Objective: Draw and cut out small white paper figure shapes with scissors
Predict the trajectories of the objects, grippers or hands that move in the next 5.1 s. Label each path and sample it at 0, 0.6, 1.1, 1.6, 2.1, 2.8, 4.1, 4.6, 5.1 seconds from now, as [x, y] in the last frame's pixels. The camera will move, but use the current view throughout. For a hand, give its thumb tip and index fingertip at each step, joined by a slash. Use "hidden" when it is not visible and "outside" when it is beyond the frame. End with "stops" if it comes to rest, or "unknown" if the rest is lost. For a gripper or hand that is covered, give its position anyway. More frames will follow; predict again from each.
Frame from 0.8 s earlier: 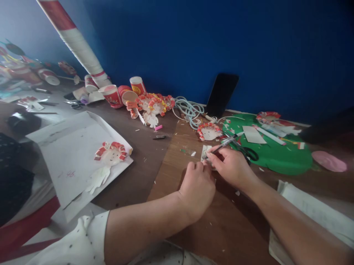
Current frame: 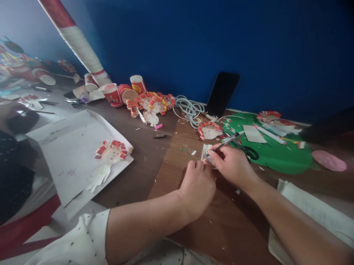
black-handled scissors: [244, 150] [244, 150] [244, 150] [244, 150] [244, 150] [244, 150] [285, 141] [276, 146] [267, 141]
black pen: [223, 144] [224, 143] [226, 144] [237, 142] [266, 144] hidden hidden hidden hidden
white paper piece with drawn outline: [206, 152] [206, 151] [207, 152] [210, 156] [211, 157] [211, 157] [227, 160] [235, 159] [237, 165]
small white paper figure cutout: hidden hidden hidden [213, 159] hidden hidden hidden [231, 141] [239, 147]
left hand: [211, 179]/[208, 171] [210, 179]/[208, 170] [210, 178]/[208, 170] [210, 179]/[208, 169] [206, 180]/[208, 172] [197, 156]/[200, 155] [225, 140]/[218, 143] [229, 150]/[221, 150] [231, 159]/[231, 155]
right hand: [211, 151]/[208, 151] [211, 151]/[208, 151] [213, 151]/[211, 151] [220, 147]/[218, 147] [272, 146]/[262, 137] [245, 153]/[242, 149] [267, 144]/[263, 135] [241, 144]/[244, 134] [234, 145]/[241, 132]

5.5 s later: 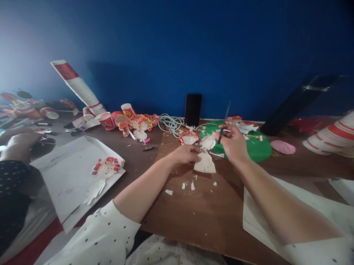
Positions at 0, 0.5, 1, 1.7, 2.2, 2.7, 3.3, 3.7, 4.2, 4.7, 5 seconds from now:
black-handled scissors: [223, 127] [221, 128] [215, 129] [202, 132] [197, 132] [200, 131] stops
white paper piece with drawn outline: [205, 163] [197, 142] [198, 134] [183, 107] [191, 108] [194, 111] stops
small white paper figure cutout: [208, 142] [207, 149] [207, 149] [207, 149] hidden hidden hidden hidden hidden hidden hidden
left hand: [201, 160]/[200, 155] [189, 138]/[189, 139] [194, 136]/[193, 139] [185, 114]/[182, 117] [188, 115]/[186, 116] [192, 118]/[191, 120] [192, 119]/[191, 121] stops
right hand: [213, 132]/[219, 128] [212, 131]/[215, 129] [205, 136]/[210, 130] [196, 129]/[198, 129] [191, 134]/[192, 133] [195, 132]/[193, 131] [191, 135]/[192, 130] [195, 133]/[192, 132] stops

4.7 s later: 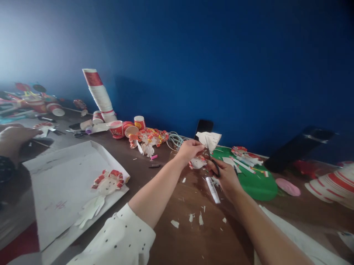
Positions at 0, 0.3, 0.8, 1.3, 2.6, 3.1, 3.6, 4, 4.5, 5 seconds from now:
right hand: [207, 161]/[203, 157] [207, 161]/[203, 157] [206, 162]/[202, 157] [207, 163]/[203, 162] [207, 162]/[205, 167] [208, 163]/[209, 170] [208, 162]/[209, 171] [208, 163]/[209, 170] [208, 161]/[206, 164] [208, 163]/[206, 165]

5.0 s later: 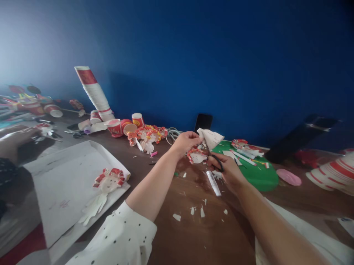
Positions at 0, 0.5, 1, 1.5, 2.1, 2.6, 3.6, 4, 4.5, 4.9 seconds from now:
white paper piece with drawn outline: [211, 138] [206, 131] [208, 131] stops
right hand: [208, 157]/[206, 159] [209, 155]/[203, 150] [211, 153]/[206, 149] [211, 153]/[206, 150] [211, 153]/[206, 149] [210, 152]/[205, 151] [210, 153]/[209, 159] [211, 153]/[208, 155] [211, 153]/[210, 160] [211, 153]/[211, 161]

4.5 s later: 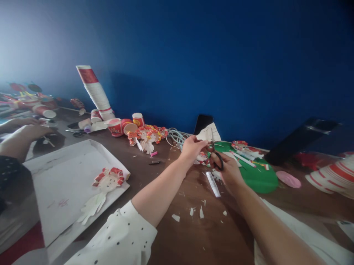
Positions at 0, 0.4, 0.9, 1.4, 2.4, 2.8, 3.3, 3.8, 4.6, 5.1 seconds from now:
black-handled scissors: [215, 152] [214, 152] [213, 152] [214, 152] [213, 152] [213, 154] [232, 147] [233, 149] [230, 149] [234, 147]
white paper piece with drawn outline: [210, 133] [209, 133] [209, 134] [209, 134] [209, 134] [202, 127] [215, 133] [219, 140] [218, 141] [218, 143]
left hand: [208, 141]/[203, 140] [208, 141]/[205, 139] [208, 139]/[205, 139] [208, 139]/[206, 140] [208, 140]/[206, 140] [201, 132]/[200, 133] [209, 139]/[205, 144] [214, 145]/[209, 149] unknown
right hand: [211, 154]/[210, 161] [211, 154]/[211, 162] [210, 154]/[205, 153] [211, 154]/[209, 159] [209, 154]/[206, 151] [204, 159]/[207, 152] [219, 147]/[224, 144] [221, 148]/[228, 148] [218, 149]/[223, 146] [221, 148]/[226, 146]

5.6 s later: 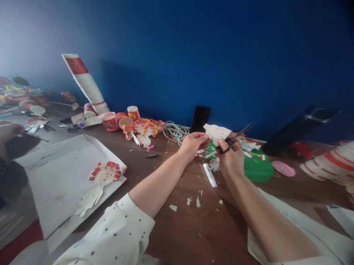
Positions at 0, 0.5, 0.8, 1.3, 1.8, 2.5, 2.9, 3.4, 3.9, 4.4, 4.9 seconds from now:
black-handled scissors: [233, 140] [214, 143] [206, 147] [206, 148] [208, 147] [210, 145] stops
white paper piece with drawn outline: [217, 133] [208, 124] [206, 123] [208, 125] [209, 126] [204, 126] stops
left hand: [210, 135]/[208, 136] [201, 127]/[200, 128] [198, 126]/[198, 126] [199, 127]/[199, 128] [202, 130]/[200, 130] [205, 133]/[203, 133] [207, 133]/[205, 133] stops
right hand: [220, 138]/[224, 137] [209, 142]/[206, 144] [201, 149]/[197, 145] [200, 149]/[195, 145] [201, 148]/[198, 144] [203, 146]/[200, 143] [203, 146]/[201, 142] [204, 146]/[201, 143] [204, 146]/[201, 144] stops

